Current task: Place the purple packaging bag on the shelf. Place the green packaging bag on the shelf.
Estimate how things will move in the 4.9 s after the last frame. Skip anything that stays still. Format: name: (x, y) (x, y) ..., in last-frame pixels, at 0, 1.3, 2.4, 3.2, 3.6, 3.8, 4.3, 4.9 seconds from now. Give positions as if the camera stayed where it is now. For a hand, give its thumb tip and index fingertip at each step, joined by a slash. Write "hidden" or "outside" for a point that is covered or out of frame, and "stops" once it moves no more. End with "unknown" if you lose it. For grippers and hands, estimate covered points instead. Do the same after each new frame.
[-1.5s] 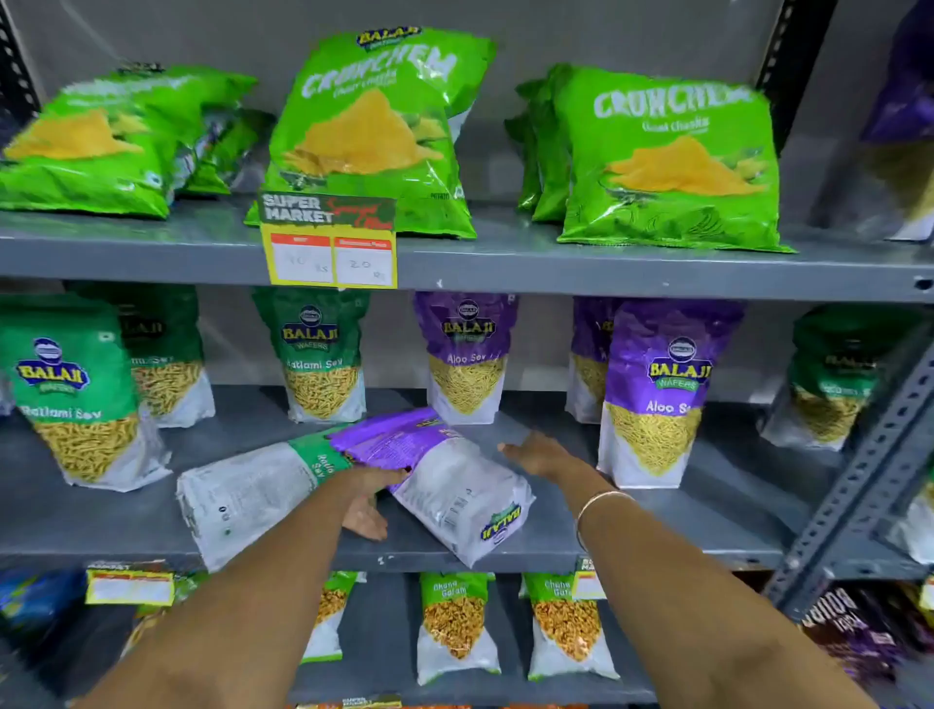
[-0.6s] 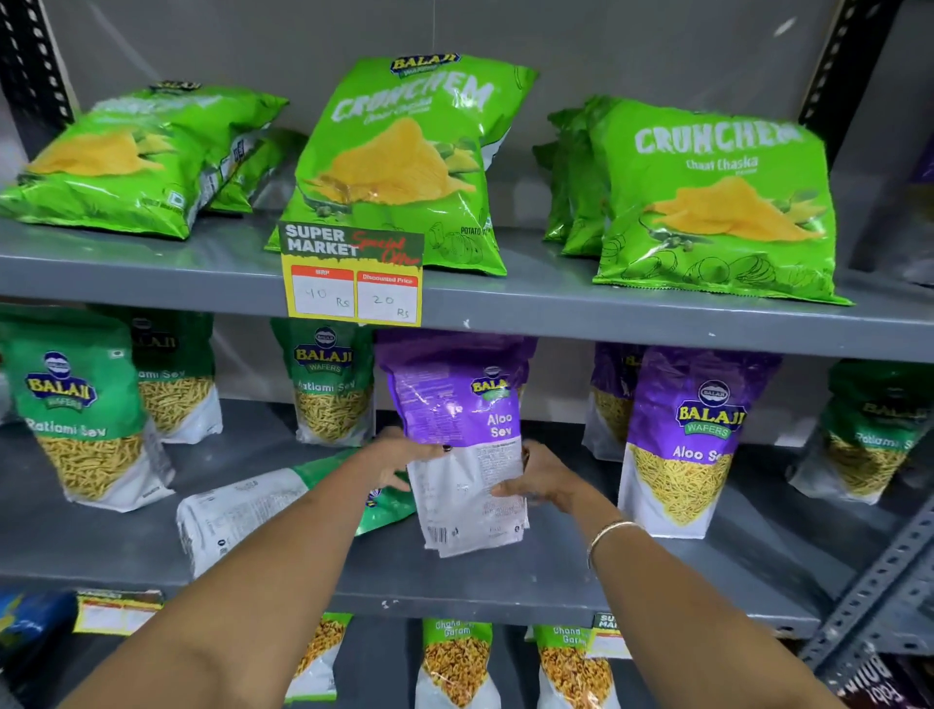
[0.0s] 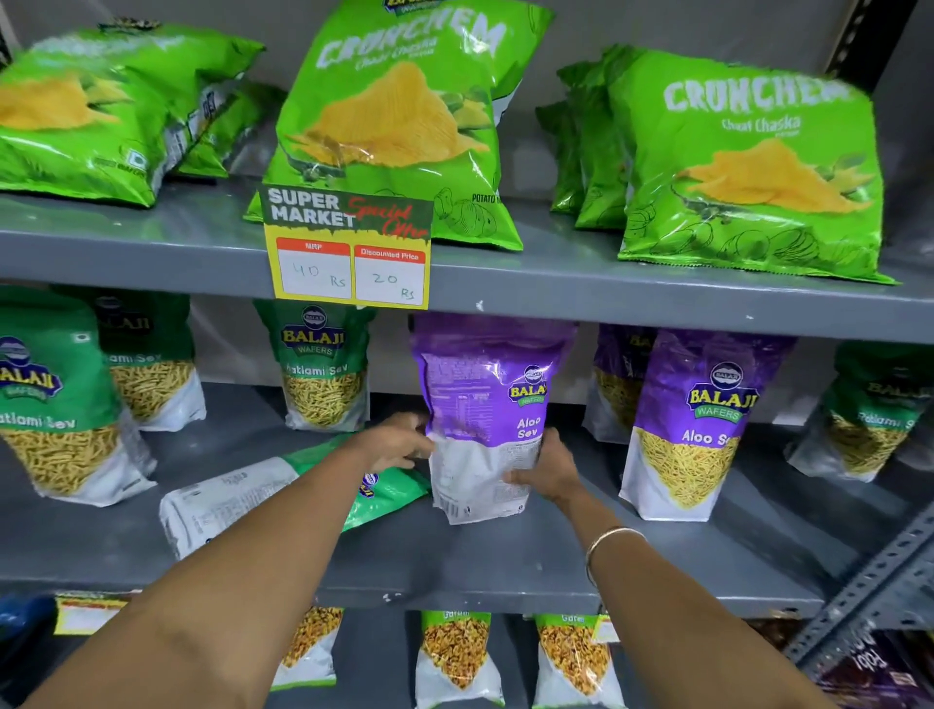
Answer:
purple Aloo Sev bag: (485, 420) (497, 418) stops
green Ratlami Sev bag: (270, 494) (270, 494) (268, 516) (271, 416) (275, 409) (274, 408) (272, 414) (292, 416)
left hand: (432, 456)/(444, 441) (471, 475)/(450, 440) (264, 475)/(257, 482) (252, 458)/(260, 428) (255, 465)/(254, 419) (231, 469)/(253, 427) (249, 479)/(266, 416) (257, 470)/(261, 423)
right hand: (505, 478)/(537, 446) (523, 477)/(526, 456) (333, 497)/(339, 522) (305, 403)/(322, 393) (300, 413)/(316, 391) (294, 465)/(306, 461) (291, 489)/(312, 441) (299, 483)/(331, 439)

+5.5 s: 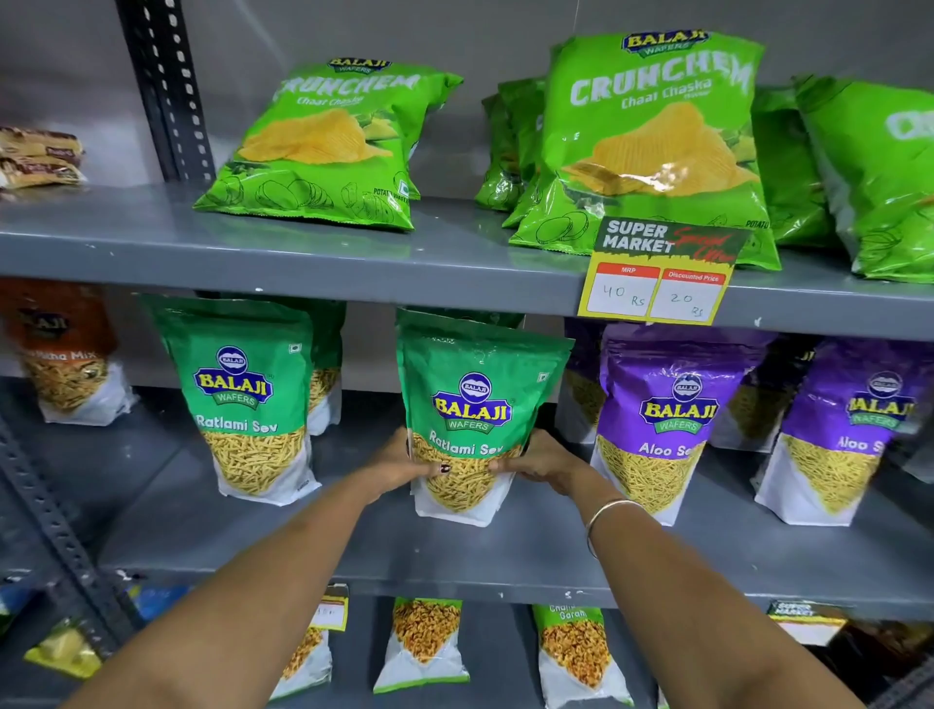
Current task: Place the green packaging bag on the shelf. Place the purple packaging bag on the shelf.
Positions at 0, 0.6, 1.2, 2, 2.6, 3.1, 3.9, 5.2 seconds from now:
green Ratlami Sev bag: (470, 420) (482, 413) (482, 413) (482, 413) (469, 415) (470, 433) (470, 451) (437, 475)
green Ratlami Sev bag: (244, 399) (255, 400) (264, 417) (261, 440) (204, 456) stops
left hand: (443, 469)/(424, 440) (235, 474)/(213, 469) (221, 490)/(209, 480) (184, 553)/(169, 524) (425, 494)/(407, 462) (449, 514)/(421, 485) (444, 535)/(420, 500) (662, 508)/(604, 480)
right hand: (489, 474)/(487, 446) (315, 480)/(339, 469) (236, 488)/(285, 461) (233, 515)/(298, 485) (488, 485)/(536, 462) (481, 515)/(508, 473) (476, 533)/(512, 482) (674, 519)/(666, 477)

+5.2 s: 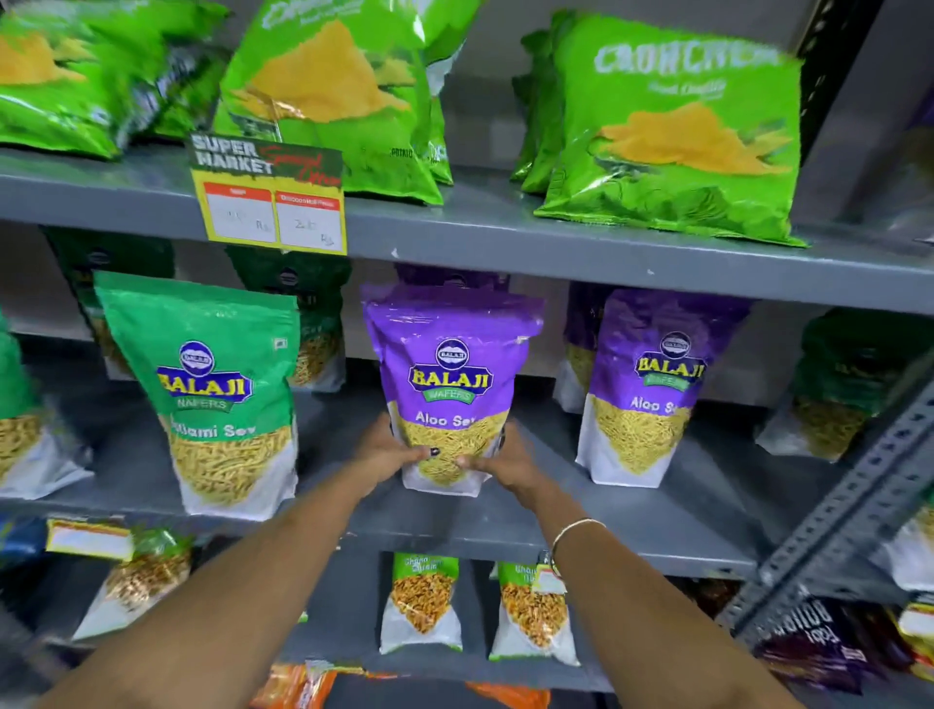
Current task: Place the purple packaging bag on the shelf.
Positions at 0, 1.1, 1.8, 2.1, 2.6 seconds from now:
purple Aloo Sev bag: (448, 390) (448, 422) (437, 418) stops
purple Aloo Sev bag: (652, 387) (652, 387) (630, 389) (633, 401) (655, 432)
left hand: (436, 457)/(412, 433) (431, 531)/(395, 528) (621, 454)/(600, 437) (629, 474)/(595, 459) (645, 508)/(609, 490)
right hand: (451, 469)/(477, 433) (481, 492)/(524, 453) (648, 452)/(658, 438) (651, 478)/(661, 457) (676, 515)/(687, 488)

